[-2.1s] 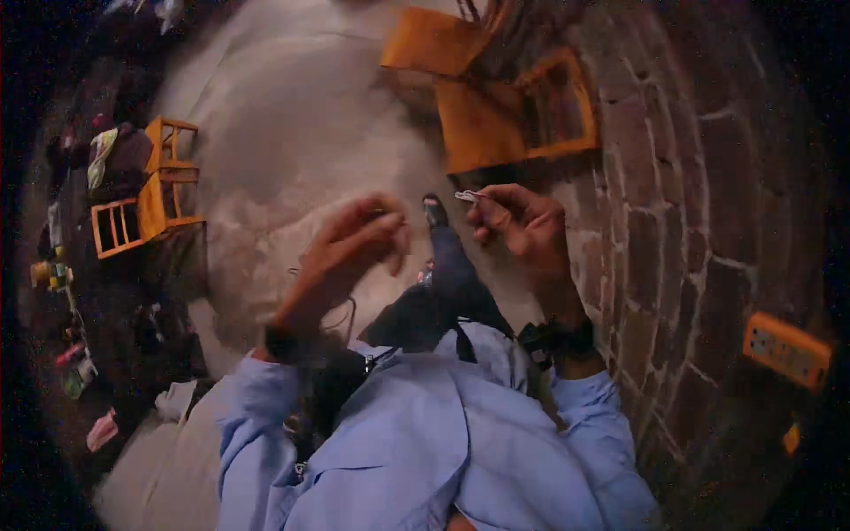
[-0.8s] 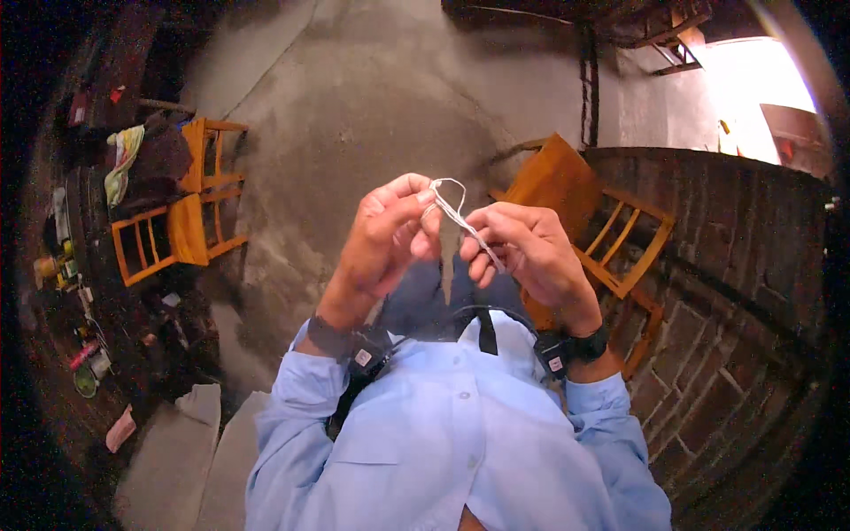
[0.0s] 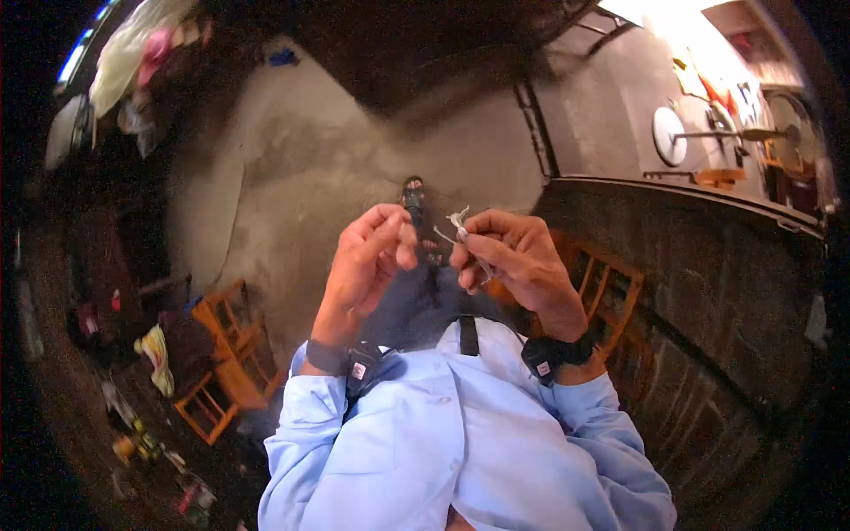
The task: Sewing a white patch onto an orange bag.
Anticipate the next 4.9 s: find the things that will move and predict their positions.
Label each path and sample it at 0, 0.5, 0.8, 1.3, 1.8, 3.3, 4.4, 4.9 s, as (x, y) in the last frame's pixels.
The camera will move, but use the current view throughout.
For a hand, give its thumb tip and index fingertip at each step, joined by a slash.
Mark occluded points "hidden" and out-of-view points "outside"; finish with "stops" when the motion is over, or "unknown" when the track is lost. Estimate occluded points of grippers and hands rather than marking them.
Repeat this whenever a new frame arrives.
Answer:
tangled white thread: (458, 228) (581, 58) (672, 49) (752, 66) (765, 67) (721, 24) hidden hidden
short white thread scrap: hidden hidden hidden outside (732, 14) outside hidden hidden
left hand: (398, 200)/(411, 199) (556, 53)/(555, 67) (641, 23)/(636, 30) outside (728, 11)/(725, 13) outside unknown
right hand: (476, 218)/(462, 225) (599, 76)/(586, 75) (680, 55)/(670, 53) (756, 69)/(750, 67) (769, 72)/(765, 70) (729, 29)/(727, 29) unknown

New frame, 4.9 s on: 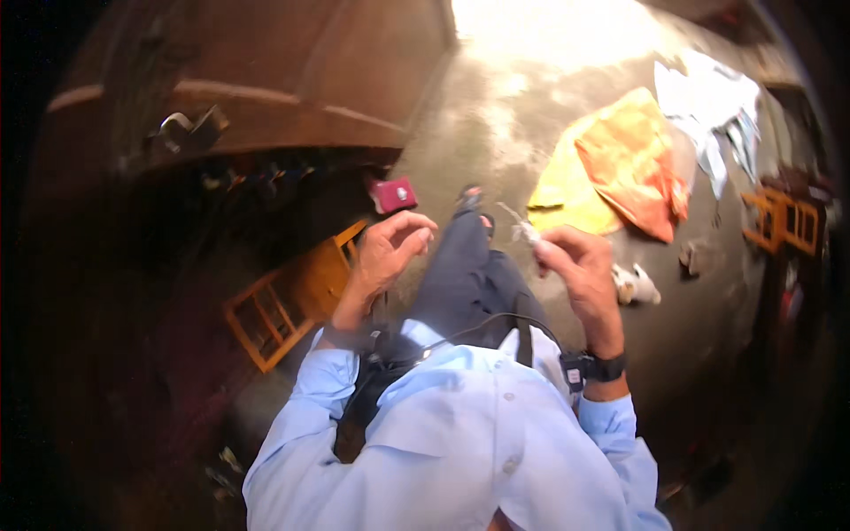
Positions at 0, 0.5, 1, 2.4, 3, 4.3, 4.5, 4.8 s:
tangled white thread: (526, 231) (502, 212) (433, 180) hidden hidden hidden hidden hidden
left hand: (426, 236)/(433, 231) (327, 307)/(332, 302) (391, 251)/(400, 236) unknown
right hand: (540, 246)/(535, 248) (513, 216)/(513, 226) (454, 201)/(452, 205) unknown

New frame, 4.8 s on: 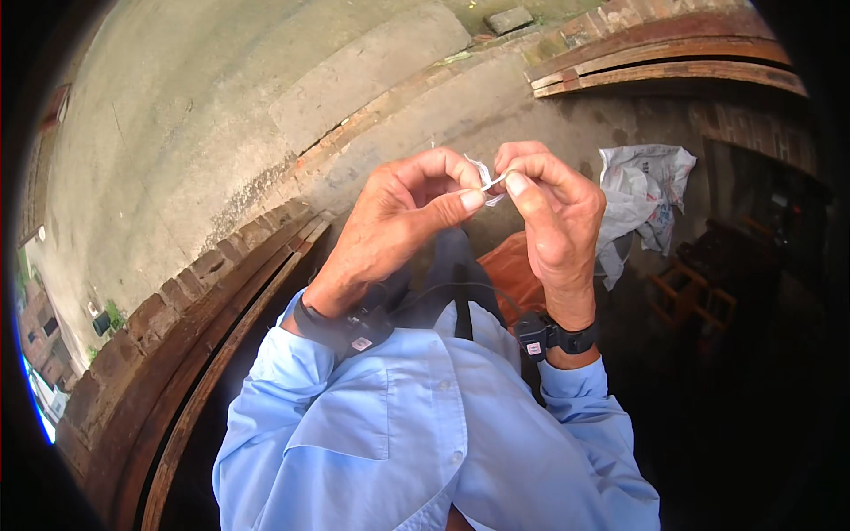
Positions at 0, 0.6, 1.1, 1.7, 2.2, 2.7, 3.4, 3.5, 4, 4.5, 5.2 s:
tangled white thread: (487, 181) (463, 184) (476, 184) (493, 197) (472, 205) (469, 200) (459, 212) (456, 214) (475, 225) (500, 235) (499, 234)
left hand: (481, 200)/(478, 195) (458, 206)/(456, 203) (459, 224)/(460, 224) (479, 230)/(495, 215) (454, 193)/(481, 187) (450, 191)/(460, 182) (423, 189)/(430, 192) (421, 191)/(427, 195) (402, 205)/(422, 201) (461, 262)/(453, 270) (450, 283)/(444, 287)
right hand: (513, 180)/(505, 180) (492, 184)/(488, 181) (513, 176)/(510, 171) (519, 195)/(508, 195) (503, 237)/(498, 235) (495, 239)/(498, 236) (497, 234)/(502, 237) (497, 237)/(502, 239) (507, 229)/(512, 230) (523, 228)/(529, 229) (526, 221)/(528, 222)

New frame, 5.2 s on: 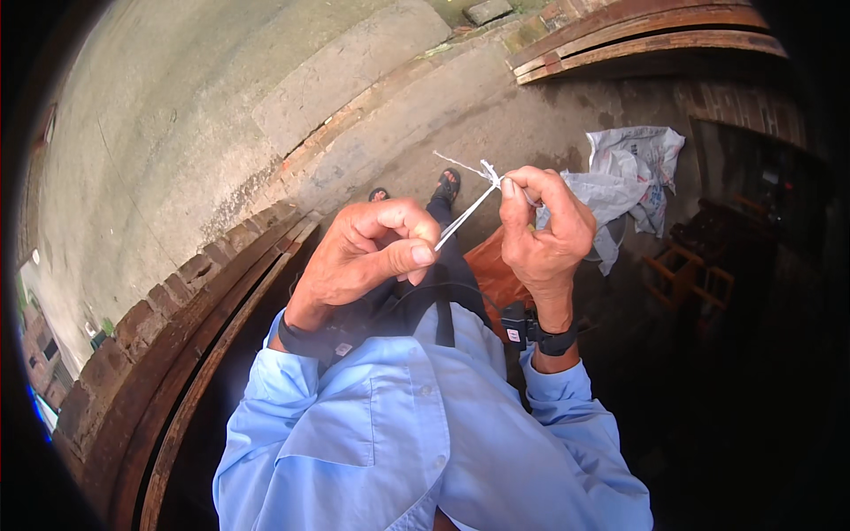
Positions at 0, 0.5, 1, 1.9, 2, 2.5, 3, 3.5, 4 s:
tangled white thread: (483, 194) (469, 194) (442, 190) (394, 164) (385, 155) (377, 149) (410, 171) (449, 153) (455, 164)
left hand: (433, 250)/(428, 256) (453, 246)/(461, 255) (406, 169)/(431, 177) (349, 130)/(377, 121) (338, 123)/(367, 112) (342, 130)/(370, 122) (360, 143)/(383, 143) (373, 163)/(387, 139) (369, 208)/(373, 153)
right hand: (513, 182)/(515, 181) (489, 192)/(493, 192) (448, 213)/(453, 208) (399, 244)/(393, 244) (397, 255)/(393, 251) (442, 191)/(432, 135) (440, 176)/(435, 180) (508, 141)/(490, 147) (511, 147)/(498, 157)

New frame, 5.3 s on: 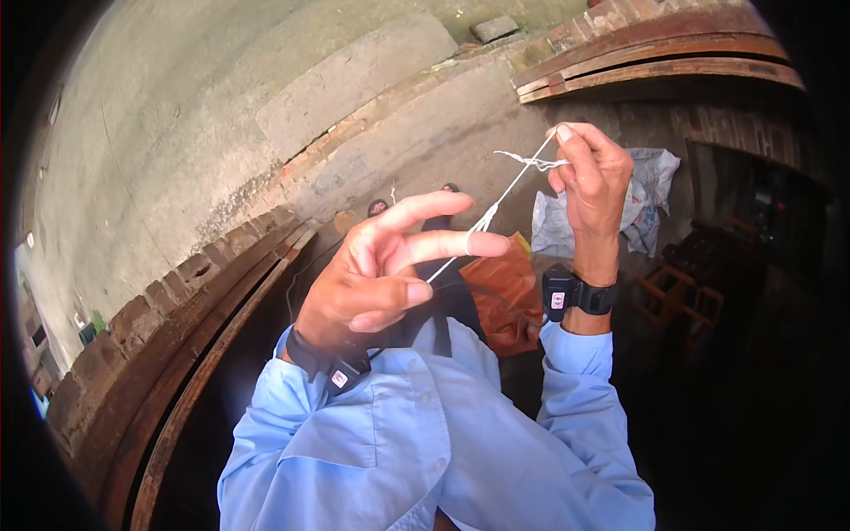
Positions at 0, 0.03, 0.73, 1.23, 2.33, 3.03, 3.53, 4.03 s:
tangled white thread: (507, 191) (508, 193) (521, 171) (561, 175) (482, 180) (453, 175) (447, 165) (450, 179)
left hand: (419, 291)/(456, 193) (422, 291)/(459, 195) (444, 249)/(469, 187) (471, 259)/(516, 191) (447, 193)/(457, 120) (450, 177)/(444, 106) (454, 188)/(434, 105) (438, 184)/(424, 95)
right hand: (565, 131)/(550, 135) (566, 127)/(552, 131) (614, 127)/(590, 124) (647, 105)/(619, 110) (490, 201)/(478, 213) (452, 226)/(461, 237) (508, 181)/(489, 164) (472, 194)/(466, 194)

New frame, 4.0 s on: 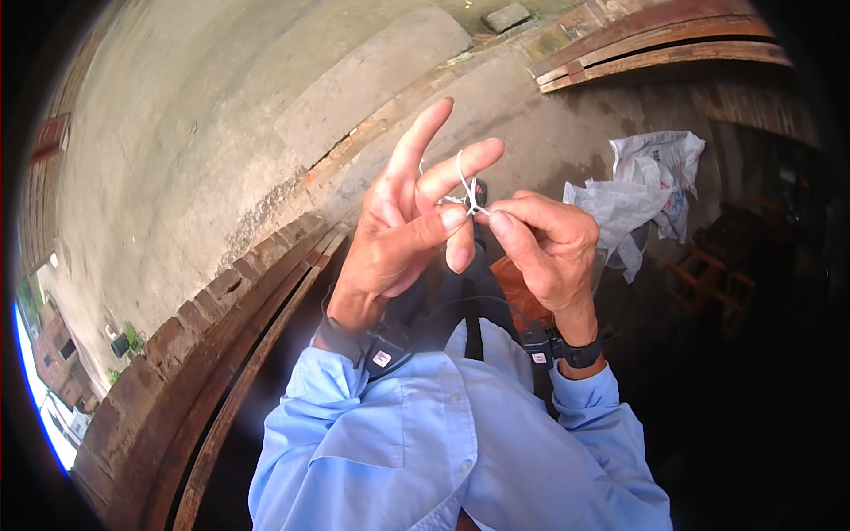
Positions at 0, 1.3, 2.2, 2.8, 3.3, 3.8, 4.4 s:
tangled white thread: (471, 202) (509, 231) (495, 235) (481, 245) (482, 252) (484, 243) (482, 232)
left hand: (459, 213)/(438, 111) (471, 233)/(476, 138) (477, 247)/(498, 172) (468, 243)/(487, 178) (466, 250)/(493, 194) (475, 201)/(484, 170) (478, 200)/(463, 161)
right hand: (496, 215)/(489, 214) (536, 225)/(530, 214) (513, 240)/(513, 240) (504, 244)/(502, 234) (508, 254)/(508, 251) (499, 241)/(502, 238) (492, 232)/(494, 227)

